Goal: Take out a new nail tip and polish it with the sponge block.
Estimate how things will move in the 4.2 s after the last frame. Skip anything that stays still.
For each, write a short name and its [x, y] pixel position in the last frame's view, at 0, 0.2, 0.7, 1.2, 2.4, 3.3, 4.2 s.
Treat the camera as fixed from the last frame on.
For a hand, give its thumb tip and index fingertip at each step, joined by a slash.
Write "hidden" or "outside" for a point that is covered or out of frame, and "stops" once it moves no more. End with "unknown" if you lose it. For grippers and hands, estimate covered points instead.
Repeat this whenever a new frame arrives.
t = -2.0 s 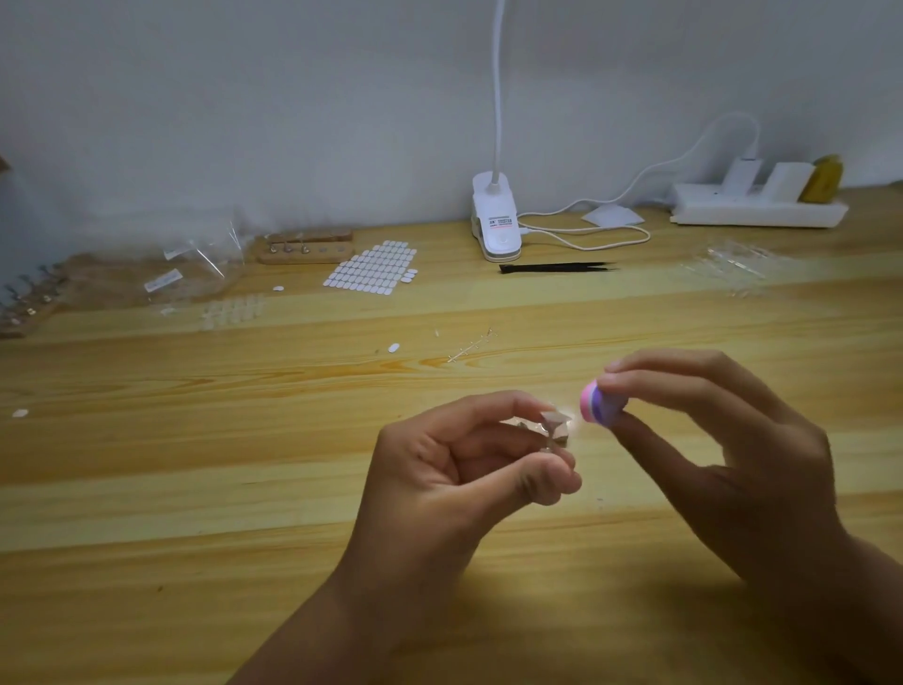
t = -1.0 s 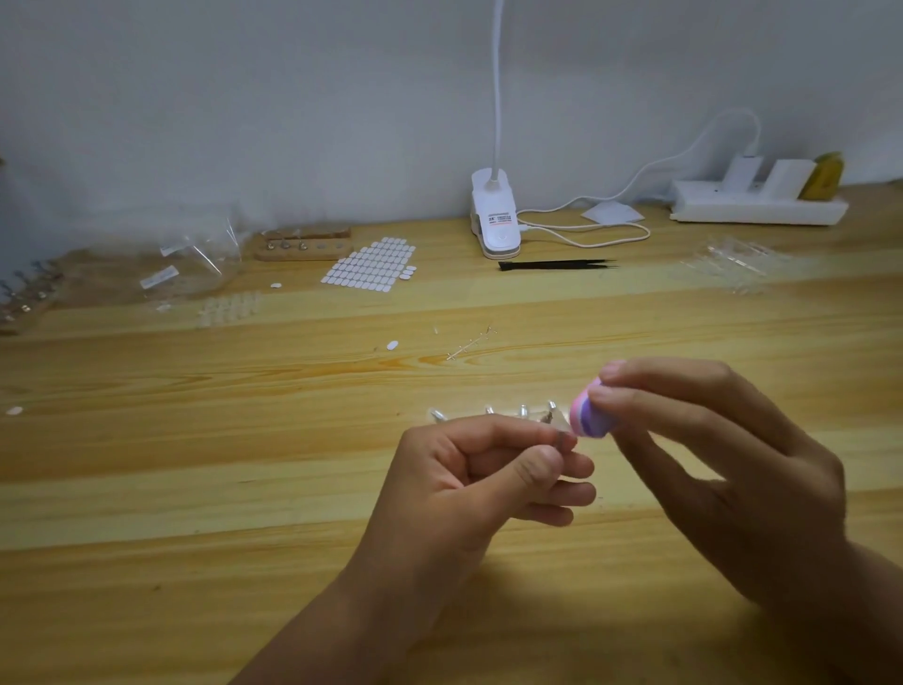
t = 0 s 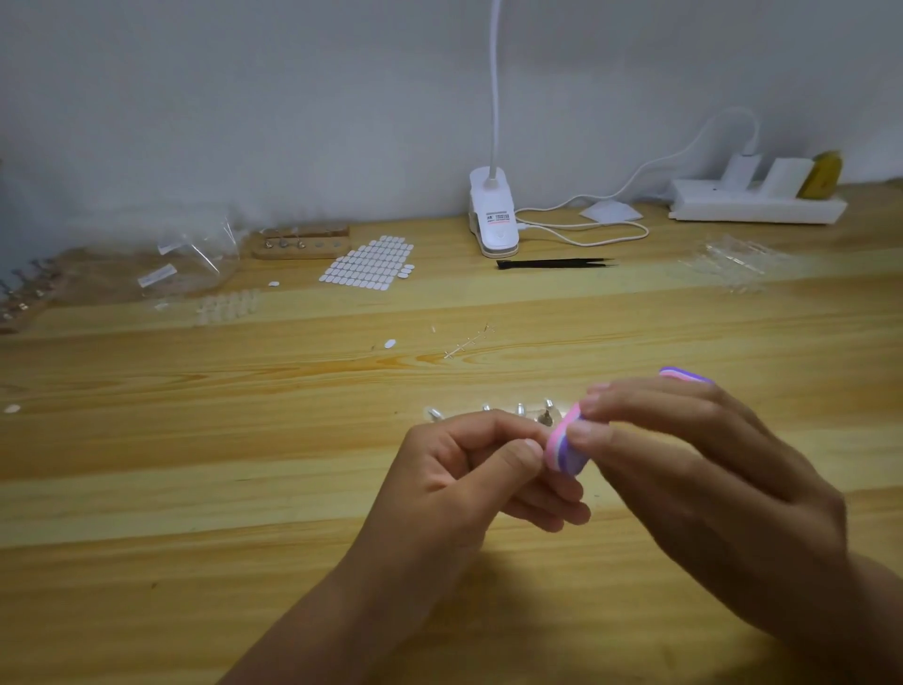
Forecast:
pink and purple sponge block: [567, 443] [594, 402] [562, 452] [554, 463] [511, 340] [516, 370] [651, 426]
metal holder with nail tip: [543, 448] [533, 434] [538, 445] [539, 440] [458, 397] [456, 423] hidden
metal holder with nail tip: [485, 408] [485, 408] [485, 408] [485, 408] [485, 408] [485, 408] [555, 485]
left hand: [536, 442]/[570, 465] [526, 433]/[551, 466] [534, 439]/[547, 478] [531, 437]/[545, 479] [446, 424]/[447, 389] [445, 426]/[450, 418] [559, 470]/[557, 433]
right hand: [605, 440]/[586, 405] [612, 409]/[606, 375] [599, 447]/[568, 412] [589, 453]/[555, 422] [461, 416]/[456, 384] [470, 443]/[458, 400] [572, 490]/[546, 462]

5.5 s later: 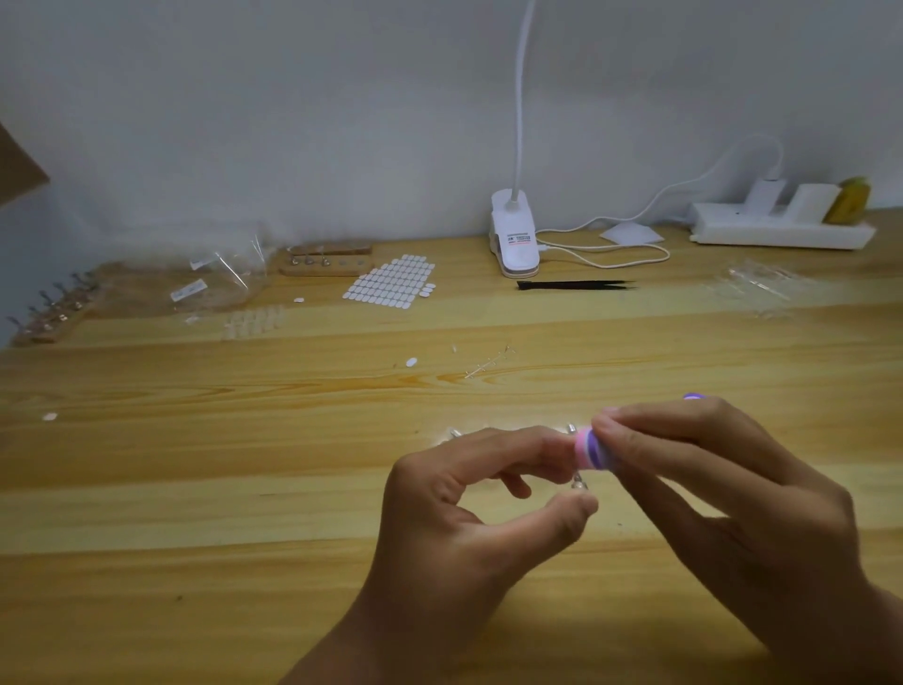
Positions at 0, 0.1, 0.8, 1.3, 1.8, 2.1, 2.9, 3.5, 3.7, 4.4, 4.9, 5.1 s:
pink and purple sponge block: [593, 449] [584, 461] [600, 454] [611, 451] [623, 438] [625, 438] [588, 442] [583, 454] [575, 465] [627, 409] [621, 429] [595, 460]
metal holder with nail tip: [577, 476] [579, 484] [584, 478] [578, 444] [577, 439] [578, 441] [576, 477] [573, 484] [576, 489] [587, 461] [556, 457] [565, 459]
left hand: [589, 489]/[593, 437] [591, 487]/[596, 438] [596, 490]/[599, 430] [587, 449]/[602, 421] [588, 466]/[606, 437] [586, 460]/[608, 439] [602, 513]/[585, 444] [598, 517]/[589, 455] [593, 512]/[596, 455] [594, 490]/[595, 435] [532, 455]/[578, 470] [559, 449]/[584, 477]
right hand: [617, 451]/[612, 408] [611, 452]/[611, 418] [613, 462]/[610, 420] [618, 451]/[626, 421] [625, 446]/[627, 438] [627, 444]/[644, 425] [619, 446]/[597, 401] [616, 458]/[590, 410] [614, 462]/[586, 418] [642, 424]/[642, 379] [636, 440]/[633, 395] [620, 460]/[606, 422]

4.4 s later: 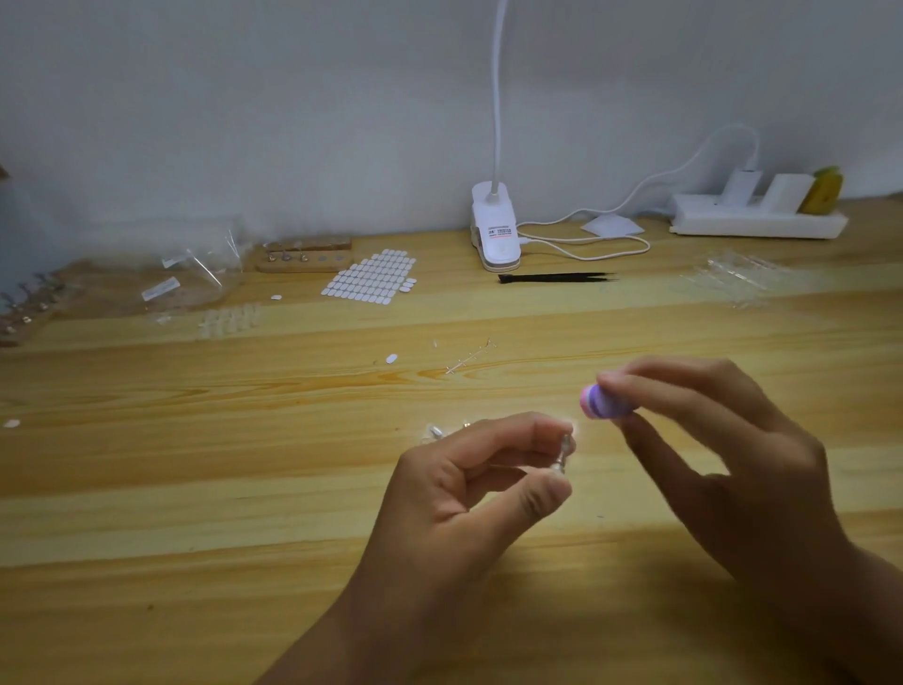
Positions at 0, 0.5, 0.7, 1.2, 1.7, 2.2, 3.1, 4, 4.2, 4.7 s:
pink and purple sponge block: [604, 401] [598, 421] [572, 453] [593, 434] [585, 442] [642, 403] [541, 400] [631, 419] [656, 444] [603, 432]
metal holder with nail tip: [563, 455] [534, 451] [542, 452] [550, 454] [543, 455] [522, 431] [492, 437] [486, 439] hidden hidden
metal holder with nail tip: [522, 427] [522, 427] [522, 427] [522, 427] [522, 427] hidden hidden [533, 466] [539, 492] [540, 479]
left hand: [570, 484]/[571, 428] [510, 450]/[556, 463] [537, 443]/[562, 470] [542, 457]/[564, 491] [535, 454]/[554, 503] [518, 434]/[533, 483] [451, 457]/[451, 428] [519, 482]/[518, 393] [545, 479]/[548, 442] [550, 498]/[546, 448]
right hand: [619, 415]/[618, 370] [613, 432]/[608, 386] [597, 452]/[583, 414] [604, 444]/[592, 413] [610, 442]/[596, 409] [626, 420]/[604, 408] [485, 450]/[486, 424] [556, 465]/[542, 449] [561, 490]/[551, 469] [605, 443]/[542, 410]

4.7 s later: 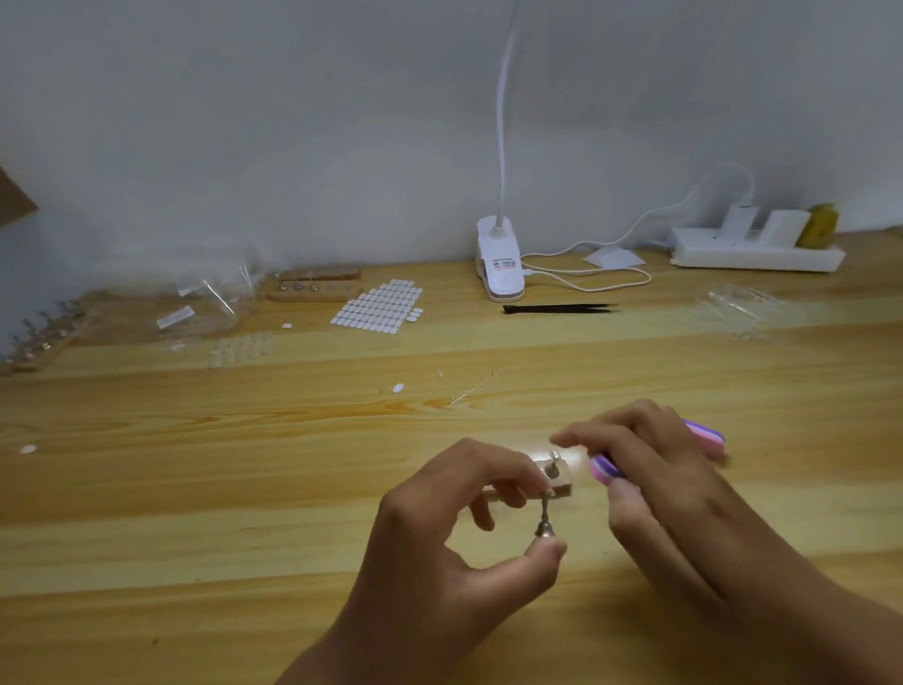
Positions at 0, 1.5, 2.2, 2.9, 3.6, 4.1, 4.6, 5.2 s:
pink and purple sponge block: [607, 469] [572, 489] [543, 512] [561, 489] [551, 504] [566, 482] [590, 445] [633, 468]
metal holder with nail tip: [545, 516] [555, 516] [545, 537] [542, 517] [551, 530] [550, 506] [554, 485] [543, 474]
left hand: [555, 535]/[550, 485] [577, 532]/[577, 468] [564, 544]/[562, 483] [558, 536]/[563, 479] [565, 536]/[568, 469] [567, 522]/[569, 465] [567, 522]/[561, 468] [552, 502]/[554, 460]
right hand: [608, 481]/[546, 445] [600, 492]/[586, 445] [571, 509]/[543, 470] [585, 495]/[561, 462] [574, 504]/[556, 468] [587, 487]/[583, 451] [603, 458]/[595, 420] [635, 482]/[607, 465]

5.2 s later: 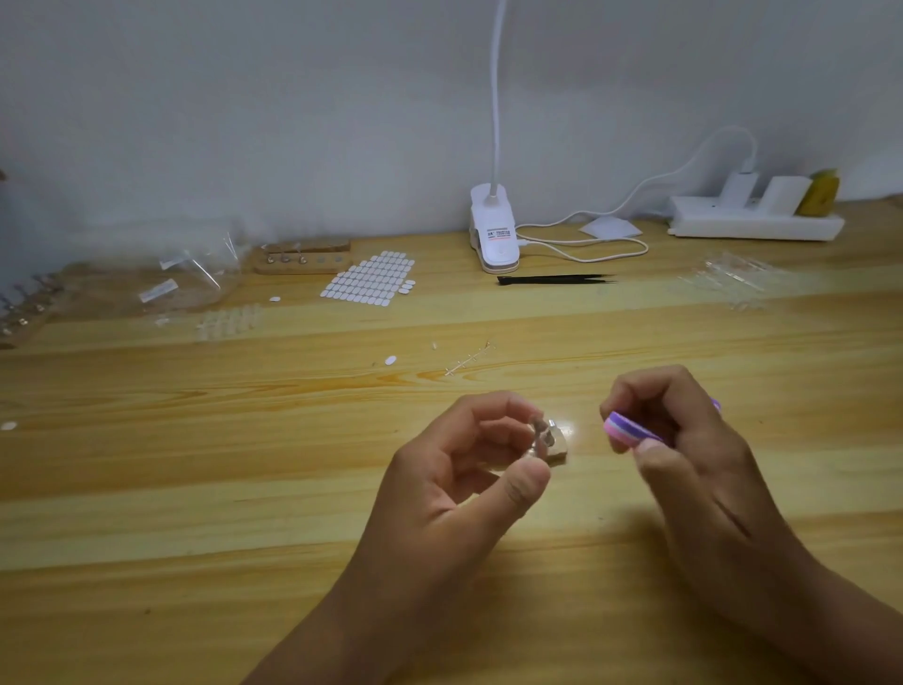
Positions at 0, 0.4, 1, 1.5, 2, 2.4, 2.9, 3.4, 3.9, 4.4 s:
pink and purple sponge block: [631, 432] [633, 460] [645, 485] [645, 489] [646, 490] [632, 506] [671, 482] [644, 451] [593, 426] [589, 426]
metal holder with nail tip: [539, 439] [552, 455] [548, 458] [548, 456] [548, 457] [544, 467] [562, 459] [561, 481] [553, 450] [553, 449]
left hand: [549, 466]/[551, 425] [549, 466]/[554, 447] [544, 469]/[551, 454] [546, 472]/[554, 457] [548, 474]/[557, 462] [539, 474]/[551, 467] [588, 503]/[566, 454] [578, 510]/[559, 451] [567, 487]/[567, 434] [564, 482]/[569, 435]
right hand: [633, 446]/[604, 430] [566, 461]/[551, 451] [556, 468]/[556, 439] [569, 469]/[553, 440] [567, 468]/[551, 441] [562, 466]/[546, 448] [585, 450]/[580, 425] [634, 469]/[595, 438] [604, 443]/[597, 404] [611, 439]/[594, 401]

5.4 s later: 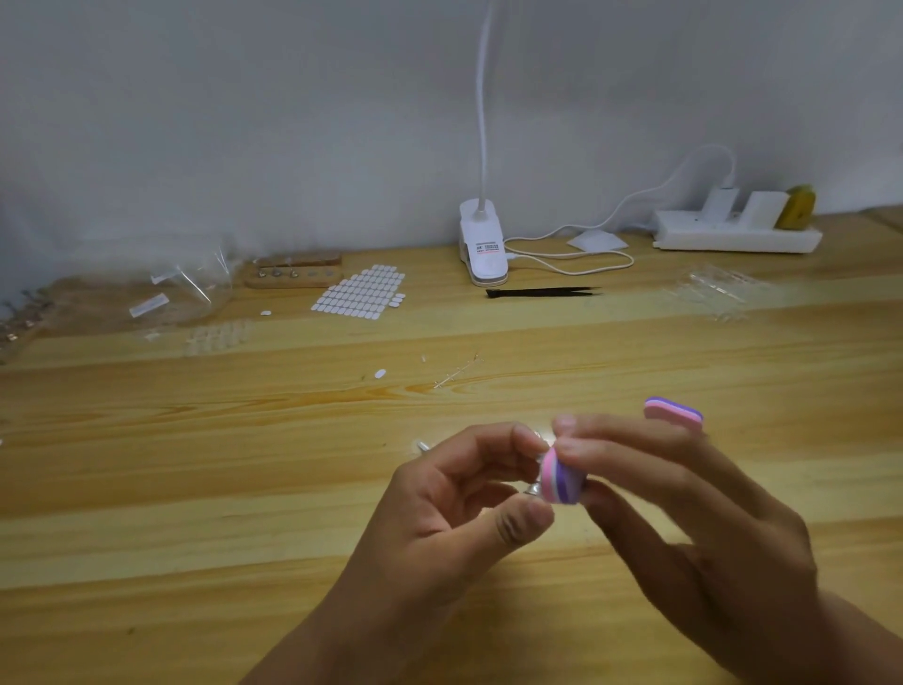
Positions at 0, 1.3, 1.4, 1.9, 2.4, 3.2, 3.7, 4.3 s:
pink and purple sponge block: [562, 476] [539, 468] [547, 454] [537, 457] [540, 445] [590, 489] [620, 450] [544, 476]
metal holder with nail tip: [535, 484] [519, 484] [519, 474] [517, 475] [514, 487] [527, 505] [538, 498] [530, 500]
left hand: [553, 509]/[556, 450] [539, 513]/[525, 451] [536, 512]/[524, 451] [539, 498]/[531, 437] [539, 526]/[530, 471] [520, 518]/[545, 469] [544, 509]/[545, 461] [540, 516]/[542, 468]
right hand: [590, 470]/[567, 434] [570, 469]/[538, 436] [571, 458]/[548, 419] [561, 465]/[540, 421] [567, 451]/[540, 417] [528, 504]/[540, 500] [620, 456]/[576, 451] [565, 469]/[542, 435]

